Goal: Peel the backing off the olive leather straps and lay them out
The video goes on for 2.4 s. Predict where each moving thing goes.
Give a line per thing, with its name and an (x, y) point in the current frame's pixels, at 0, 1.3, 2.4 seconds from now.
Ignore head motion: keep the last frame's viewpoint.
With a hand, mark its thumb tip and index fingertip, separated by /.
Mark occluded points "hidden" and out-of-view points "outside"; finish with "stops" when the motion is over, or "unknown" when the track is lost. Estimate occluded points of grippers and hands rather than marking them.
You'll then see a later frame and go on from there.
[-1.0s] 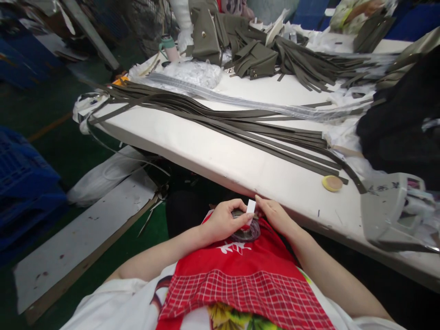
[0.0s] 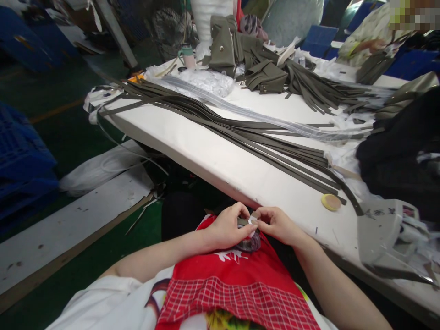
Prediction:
olive strap in clear sleeve: (248, 237) (276, 222) (277, 208)
white paper strip: (252, 222) (272, 219) (280, 210)
left hand: (254, 226)/(248, 221) (283, 220)/(274, 216) (284, 207)/(276, 203)
right hand: (250, 224)/(252, 228) (434, 265)/(411, 263) (299, 214)/(296, 221)

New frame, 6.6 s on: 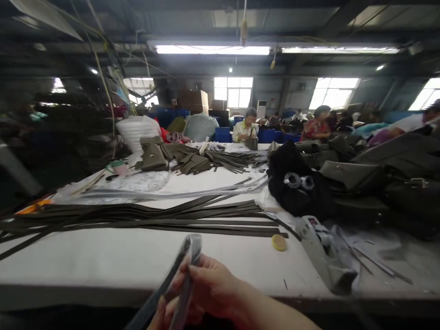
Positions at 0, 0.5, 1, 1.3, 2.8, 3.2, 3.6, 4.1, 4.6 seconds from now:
olive strap in clear sleeve: (189, 257) (186, 304) outside outside (164, 310) (169, 301) (144, 291) (177, 290) (161, 301)
right hand: (189, 275)/(179, 276) (195, 278)/(198, 278) (198, 325)/(185, 323) (199, 314)/(188, 319) outside/(155, 312) (188, 299)/(190, 291) outside/(159, 328) (194, 271)/(196, 278) outside

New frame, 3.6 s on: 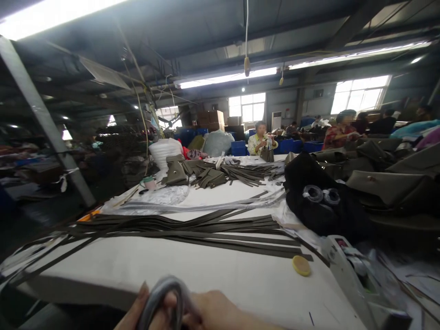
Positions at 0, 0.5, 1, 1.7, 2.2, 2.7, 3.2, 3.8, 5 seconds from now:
olive strap in clear sleeve: (165, 295) (192, 300) (179, 308) outside outside hidden hidden outside outside
white paper strip: hidden hidden hidden hidden hidden hidden (282, 212) outside outside
right hand: outside (208, 283)/(211, 292) outside unknown

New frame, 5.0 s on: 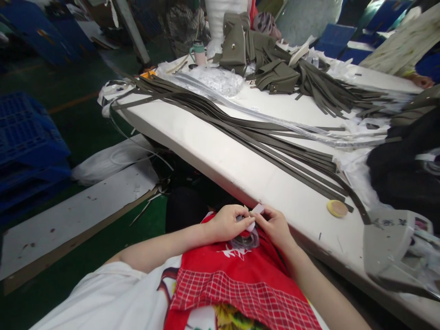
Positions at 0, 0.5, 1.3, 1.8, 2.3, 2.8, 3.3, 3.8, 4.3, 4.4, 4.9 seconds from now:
olive strap in clear sleeve: (245, 236) (241, 238) (239, 231) (259, 221) (259, 234) (259, 238) (259, 215) (266, 209) (272, 214) (274, 215) (268, 200)
white paper strip: (255, 215) (250, 217) (244, 218) (269, 216) (269, 223) (264, 233) (265, 213) (263, 209) (269, 213) (270, 213) (272, 206)
piece of clear tape: hidden hidden hidden hidden hidden hidden hidden hidden (434, 300) (407, 296) (308, 223)
left hand: (252, 221)/(250, 227) (248, 217)/(246, 226) (249, 222)/(247, 220) (273, 211)/(270, 211) (273, 230)/(268, 231) (267, 238)/(268, 235) (272, 204)/(271, 204) (272, 203)/(266, 200) (278, 209)/(271, 205) (279, 210)/(272, 204) (276, 199)/(273, 195)
right hand: (254, 210)/(256, 221) (251, 218)/(246, 222) (255, 229)/(242, 218) (271, 224)/(267, 211) (272, 218)/(271, 221) (267, 228)/(271, 227) (274, 221)/(264, 209) outside/(434, 285) outside/(426, 301) (424, 303)/(409, 299) (315, 230)/(307, 229)

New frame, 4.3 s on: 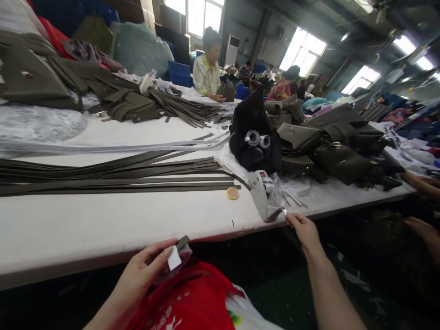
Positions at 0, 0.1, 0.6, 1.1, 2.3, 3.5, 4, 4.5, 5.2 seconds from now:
olive strap in clear sleeve: (178, 256) (179, 255) (165, 246) (156, 248) (153, 250) (255, 135) (256, 128) (251, 134) hidden
white paper strip: (174, 258) (175, 258) (172, 249) (160, 249) (153, 250) hidden hidden hidden hidden
piece of clear tape: (284, 213) (279, 220) (211, 232) (164, 251) hidden hidden hidden hidden hidden
left hand: (176, 249)/(177, 243) (178, 249)/(177, 242) (168, 242)/(172, 234) (153, 245)/(158, 234) (155, 257)/(148, 233) unknown
right hand: (285, 213)/(284, 216) (283, 218)/(281, 220) (216, 236)/(215, 237) (162, 256)/(170, 265) (162, 249)/(158, 246) (253, 141)/(255, 139) (250, 130)/(253, 131) (248, 135)/(252, 136) (205, 147)/(202, 145)

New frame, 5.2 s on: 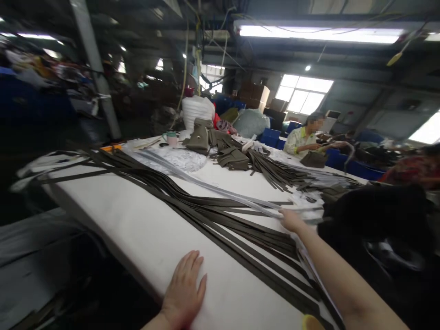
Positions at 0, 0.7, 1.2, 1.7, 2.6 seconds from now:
olive strap in clear sleeve: (230, 195) (230, 197) (99, 289) hidden outside
left hand: (202, 276)/(203, 260) (208, 281)/(205, 262) (99, 240)/(124, 243) unknown
right hand: (286, 219)/(282, 214) (290, 221)/(291, 225) unknown

